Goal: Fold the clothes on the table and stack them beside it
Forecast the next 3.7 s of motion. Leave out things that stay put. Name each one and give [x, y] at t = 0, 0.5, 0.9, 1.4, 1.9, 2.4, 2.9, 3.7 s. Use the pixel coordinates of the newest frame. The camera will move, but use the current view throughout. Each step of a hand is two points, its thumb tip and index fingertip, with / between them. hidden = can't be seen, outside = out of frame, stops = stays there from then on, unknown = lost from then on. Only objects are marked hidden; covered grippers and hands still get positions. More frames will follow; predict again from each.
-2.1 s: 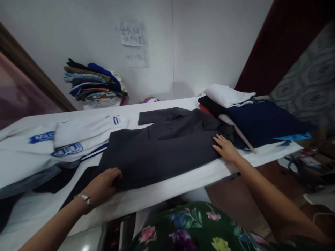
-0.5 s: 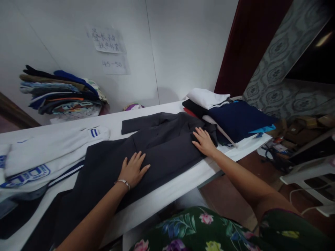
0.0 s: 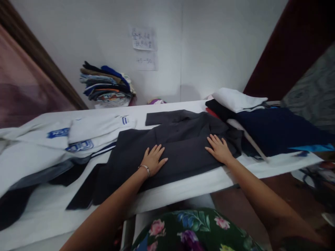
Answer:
dark gray jacket: [173, 149] [173, 149] [173, 149] [173, 149] [173, 149] [173, 145] [166, 148] [164, 146]
left hand: [166, 158]/[164, 149] [134, 156]/[128, 152] [129, 158]/[126, 152] [131, 140]/[131, 136] [134, 133]/[135, 128] [129, 136]/[131, 134] [125, 138]/[123, 139] [126, 139]/[123, 140]
right hand: [206, 147]/[206, 138] [207, 148]/[207, 139] [198, 149]/[197, 141] [199, 153]/[197, 144] [199, 153]/[197, 144] [198, 152]/[196, 144] [180, 119]/[178, 119] [171, 118]/[173, 114]

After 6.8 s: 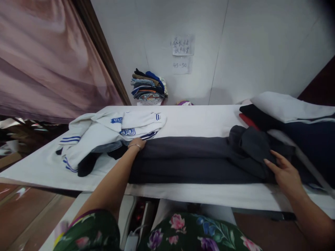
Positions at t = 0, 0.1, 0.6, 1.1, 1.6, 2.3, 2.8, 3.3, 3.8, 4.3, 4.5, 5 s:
dark gray jacket: [204, 159] [204, 159] [201, 160] [199, 160] [196, 158] [205, 171] [200, 157] [200, 157] [200, 158] [198, 160] [196, 159] [194, 160]
left hand: [146, 140]/[143, 142] [149, 137]/[145, 137] [173, 147]/[170, 138] [179, 151]/[178, 143] [219, 163]/[221, 152] [181, 165]/[180, 151] [151, 152]/[156, 148] [161, 142]/[158, 138] [186, 138]/[185, 133] [176, 146]/[172, 144] [174, 141]/[168, 145] unknown

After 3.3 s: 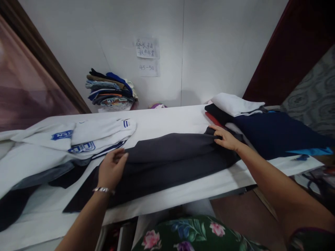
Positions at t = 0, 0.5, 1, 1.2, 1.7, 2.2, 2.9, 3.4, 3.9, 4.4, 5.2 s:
left hand: [127, 154]/[124, 149] [159, 143]/[158, 138] [144, 155]/[140, 153] [142, 150]/[137, 156] unknown
right hand: [215, 141]/[217, 141] [218, 142]/[210, 133] [211, 134]/[211, 133] [221, 132]/[221, 135] [221, 143]/[222, 145] [215, 140]/[221, 145] [214, 141]/[220, 146] [203, 142]/[201, 136] [202, 143]/[202, 138] [191, 139]/[190, 133] [188, 144]/[188, 138]

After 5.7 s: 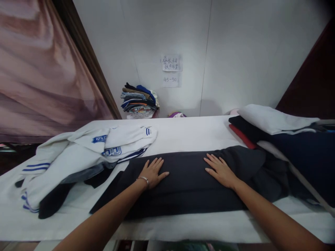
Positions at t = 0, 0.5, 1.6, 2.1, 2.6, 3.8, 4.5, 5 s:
dark gray jacket: [194, 181] [194, 181] [200, 165] [203, 158] [204, 159] [216, 161] [215, 160] [181, 162]
left hand: [168, 172]/[165, 161] [166, 167]/[161, 156] [175, 148]/[173, 144] [186, 152]/[184, 140] [183, 172]/[183, 159] [158, 171]/[160, 161] [158, 164]/[151, 158] [127, 150]/[124, 145]
right hand: [207, 170]/[203, 159] [264, 174]/[262, 166] [271, 148]/[275, 145] [258, 147]/[276, 137] [259, 130]/[275, 119] [225, 161]/[217, 152] [218, 161]/[215, 152] [196, 174]/[193, 160]

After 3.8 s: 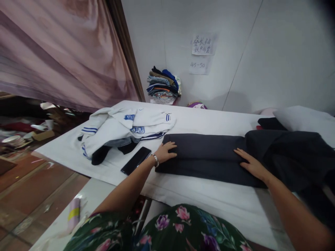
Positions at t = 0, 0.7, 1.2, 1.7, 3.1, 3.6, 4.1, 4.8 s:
dark gray jacket: [230, 159] [230, 158] [195, 151] [188, 151] [198, 156] stops
left hand: [173, 153]/[175, 146] [173, 147]/[168, 141] [149, 130]/[147, 125] [149, 132]/[146, 125] [181, 159]/[191, 156] [196, 150]/[194, 140] [195, 151]/[192, 143] [162, 140]/[156, 134]
right hand: [241, 161]/[233, 151] [232, 159]/[231, 151] [206, 165]/[206, 152] [239, 159]/[231, 146] [229, 146]/[232, 139] [229, 154]/[231, 150] [217, 148]/[217, 140] [218, 157]/[217, 148]

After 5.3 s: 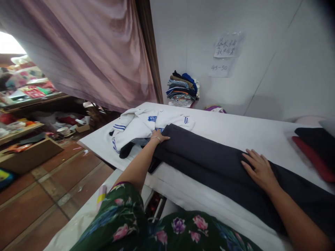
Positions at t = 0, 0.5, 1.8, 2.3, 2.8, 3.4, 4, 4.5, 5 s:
dark gray jacket: [217, 167] hidden [281, 189] [265, 168] [274, 183] [278, 184] [272, 180] stops
right hand: [243, 164]/[239, 154] [231, 169]/[229, 159] [221, 169]/[218, 158] unknown

